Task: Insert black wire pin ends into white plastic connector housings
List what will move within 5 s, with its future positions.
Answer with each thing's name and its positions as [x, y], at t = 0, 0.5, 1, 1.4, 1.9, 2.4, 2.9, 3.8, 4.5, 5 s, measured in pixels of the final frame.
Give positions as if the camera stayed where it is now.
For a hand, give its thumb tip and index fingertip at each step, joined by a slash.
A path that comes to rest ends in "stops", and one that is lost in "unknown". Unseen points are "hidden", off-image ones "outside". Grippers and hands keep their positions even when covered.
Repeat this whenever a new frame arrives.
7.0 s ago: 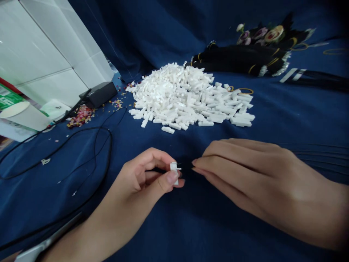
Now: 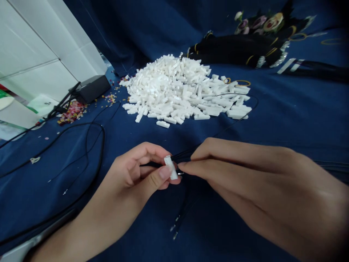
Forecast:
white plastic connector housing: [171, 167] [171, 167] [171, 167] [174, 172] [167, 163] [165, 161] [165, 162] [169, 167] [162, 156] [161, 159]
thin black wire with pin: hidden hidden hidden hidden [186, 206] [193, 170] [190, 166] [180, 176] hidden hidden
thin black wire with pin: hidden hidden hidden hidden hidden hidden hidden hidden [185, 206] [192, 163]
left hand: [179, 163]/[174, 161] [178, 163]/[173, 164] [177, 164]/[174, 164] [181, 169]/[178, 171] [171, 158]/[169, 160] [168, 156]/[166, 157] [170, 156]/[167, 157] [174, 163]/[170, 166] [167, 154]/[161, 153] [166, 154]/[161, 152]
right hand: [209, 172]/[195, 185] [207, 167]/[200, 179] [205, 166]/[198, 177] [195, 178]/[207, 203] [207, 199]/[198, 210] [217, 163]/[204, 165] [218, 166]/[201, 167] [201, 171]/[190, 178] [205, 206]/[194, 206] [217, 168]/[210, 178]

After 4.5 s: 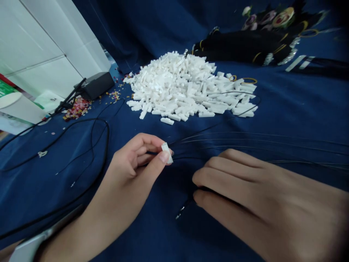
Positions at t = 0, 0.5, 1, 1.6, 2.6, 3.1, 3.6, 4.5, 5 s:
white plastic connector housing: [167, 152] [166, 154] [168, 157] [171, 160] [122, 119] [157, 142] [158, 149] [167, 157] [167, 158]
thin black wire with pin: [190, 200] [196, 159] [193, 164] [191, 167] hidden hidden hidden hidden hidden
thin black wire with pin: hidden [193, 194] [193, 194] [193, 194] [193, 194] [193, 194] [185, 161] [187, 153] [187, 154]
left hand: [172, 150]/[166, 149] [171, 150]/[166, 148] [172, 152]/[168, 150] [175, 157]/[171, 155] [128, 117]/[115, 108] [159, 140]/[158, 142] [169, 149]/[157, 128] [176, 160]/[173, 150] [178, 162]/[173, 151]
right hand: [210, 200]/[198, 201] [222, 164]/[215, 174] [218, 166]/[206, 169] [216, 163]/[207, 172] unknown

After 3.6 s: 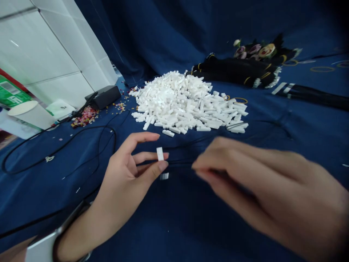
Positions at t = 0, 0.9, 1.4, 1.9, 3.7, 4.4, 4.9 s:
white plastic connector housing: [161, 159] [168, 167] [168, 167] [168, 167] [175, 180] [166, 166] [171, 170]
thin black wire with pin: [184, 170] [186, 163] [186, 165] [185, 165] [186, 177] hidden hidden
left hand: [170, 159]/[161, 140] [176, 170]/[173, 161] [178, 172]/[174, 162] [178, 172]/[173, 162] [187, 187]/[184, 172] [176, 169]/[173, 162] [185, 180]/[182, 167]
right hand: [205, 163]/[198, 167] [204, 168]/[202, 175] [204, 170]/[201, 174] [206, 170]/[202, 173] [213, 183]/[198, 191] unknown

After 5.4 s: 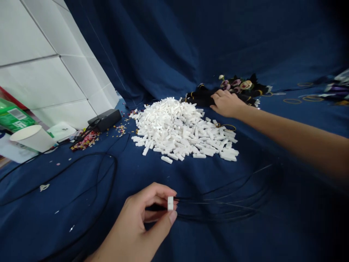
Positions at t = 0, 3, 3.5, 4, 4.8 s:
white plastic connector housing: [171, 204] [179, 212] [178, 213] [169, 226] hidden
thick bundle of black wires: [221, 98] [338, 15] hidden hidden [217, 207]
left hand: [177, 214]/[179, 200] [178, 221]/[186, 210] [179, 223]/[187, 210] [170, 224]/[170, 221] [168, 224]/[166, 192]
right hand: [208, 106]/[209, 98] outside unknown

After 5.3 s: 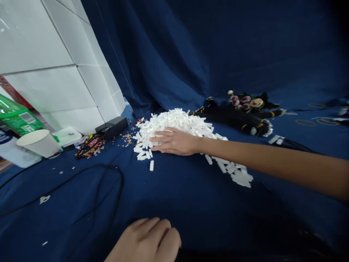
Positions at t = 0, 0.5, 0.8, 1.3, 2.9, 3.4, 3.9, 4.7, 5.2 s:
thick bundle of black wires: [229, 244] [228, 246] [224, 221] [198, 206] [272, 123] [252, 149] [227, 180] [193, 200] [192, 216]
yellow rubber band: hidden hidden hidden [157, 233] [119, 243] [98, 203] [85, 176] stops
left hand: [181, 247]/[165, 254] [187, 252]/[167, 243] [173, 224]/[165, 227] [151, 222]/[163, 230] [105, 229]/[110, 253] [88, 149]/[94, 153] [158, 201]/[152, 144] [184, 194]/[192, 193] [189, 217]/[191, 212]
right hand: [164, 155]/[152, 150] [205, 161]/[188, 148] [191, 141]/[186, 140] [181, 233]/[183, 204] [246, 122]/[251, 133] unknown

